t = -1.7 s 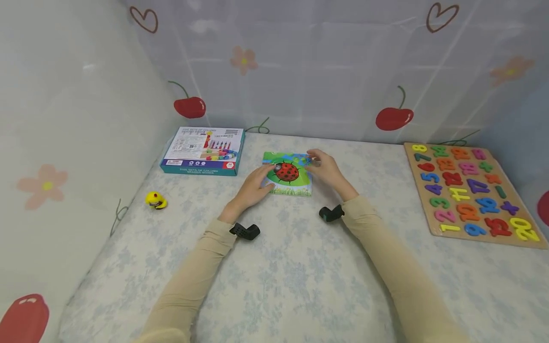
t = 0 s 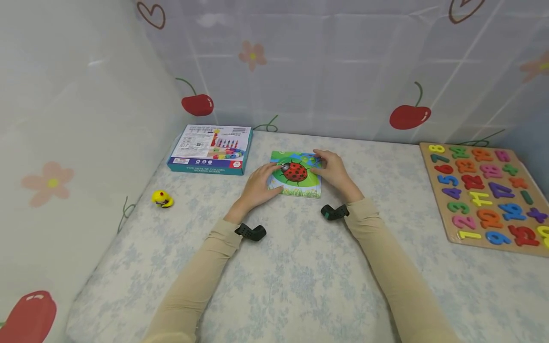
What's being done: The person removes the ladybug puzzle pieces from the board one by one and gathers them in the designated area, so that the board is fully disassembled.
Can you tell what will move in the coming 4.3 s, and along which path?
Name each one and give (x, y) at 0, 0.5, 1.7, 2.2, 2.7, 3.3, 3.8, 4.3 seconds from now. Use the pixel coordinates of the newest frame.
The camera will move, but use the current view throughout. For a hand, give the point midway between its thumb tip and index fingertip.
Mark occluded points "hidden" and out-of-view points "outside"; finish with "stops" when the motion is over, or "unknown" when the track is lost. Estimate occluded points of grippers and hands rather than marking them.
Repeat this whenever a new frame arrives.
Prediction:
right hand: (314, 159) (315, 159) (311, 156) (310, 158) (312, 156) (312, 153) (317, 154) (324, 150)

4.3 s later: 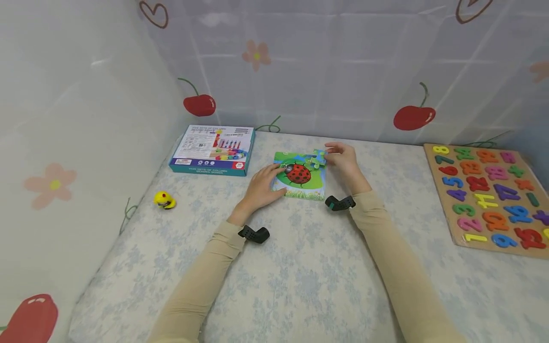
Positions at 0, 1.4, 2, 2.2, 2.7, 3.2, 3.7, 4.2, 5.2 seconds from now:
blue and green corner puzzle piece: (317, 158) (401, 172) stops
blue, green and red edge puzzle piece: (298, 160) (298, 160) (298, 160) (298, 160) (298, 160) (299, 159) (299, 158) (304, 155) (374, 167)
right hand: (327, 151) (396, 154) (311, 159) (307, 161) (306, 161) (310, 159) (309, 158) (317, 154) (389, 163)

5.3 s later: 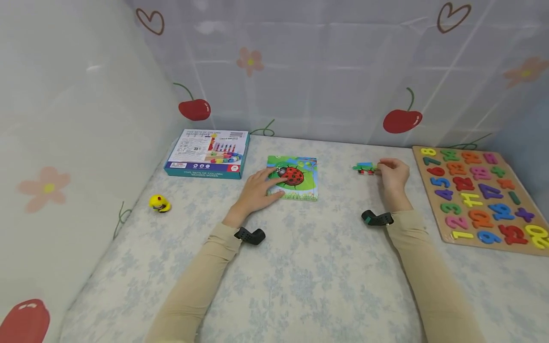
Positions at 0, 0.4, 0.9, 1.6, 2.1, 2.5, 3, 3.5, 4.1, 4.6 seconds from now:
green corner puzzle piece with ladybug eye: (275, 162) (275, 162) (275, 162) (275, 162) (313, 158) (332, 164) stops
right hand: (382, 163) (354, 156) (292, 160) (283, 158) (320, 156) (339, 161) (332, 161) (311, 173) stops

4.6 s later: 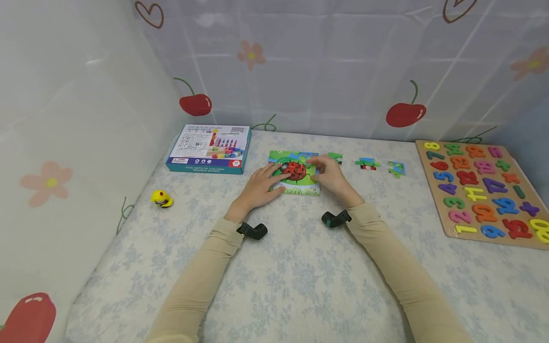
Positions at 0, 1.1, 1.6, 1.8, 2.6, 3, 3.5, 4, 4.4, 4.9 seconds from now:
red and light green edge puzzle piece: (307, 171) (307, 169) (321, 169) (347, 172) (395, 185) stops
red black-spotted puzzle piece: (293, 172) (293, 172) (293, 172) (293, 172) (293, 172) (293, 172) (292, 171) (293, 168) (296, 167) (347, 173)
right hand: (310, 170) (314, 167) (332, 162) (357, 165) (400, 173) (338, 167) (299, 169) (297, 167) (303, 163) (354, 167)

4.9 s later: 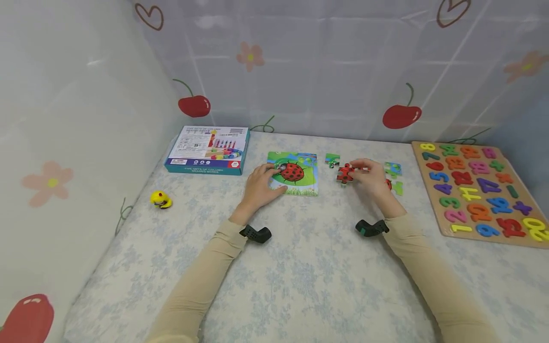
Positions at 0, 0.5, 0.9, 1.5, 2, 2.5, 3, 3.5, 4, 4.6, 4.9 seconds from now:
red black-spotted puzzle piece: (345, 173) (368, 180) stops
green edge puzzle piece with ladybug face: (279, 174) (279, 174) (279, 174) (279, 174) (278, 171) (279, 168) (306, 167) (332, 178) hidden hidden hidden
right hand: (352, 168) (375, 175) (352, 171) (285, 171) (283, 169) (285, 164) (314, 163) (341, 173) (312, 182) (311, 179) (328, 175)

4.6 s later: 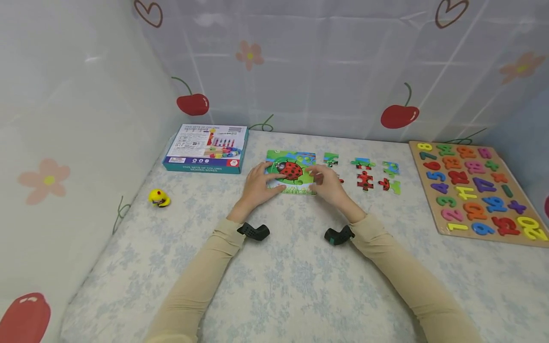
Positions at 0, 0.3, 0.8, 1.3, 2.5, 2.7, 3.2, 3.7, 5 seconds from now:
light green and white corner puzzle piece: (306, 181) (316, 181) (384, 199) (398, 209) stops
grass edge puzzle piece with red tips: (290, 187) (290, 187) (290, 187) (290, 187) (288, 187) (289, 186) (290, 181) (342, 192) (365, 203)
right hand: (310, 178) (327, 174) (391, 192) (402, 199) (295, 181) (295, 180) (296, 177) (349, 185) unknown

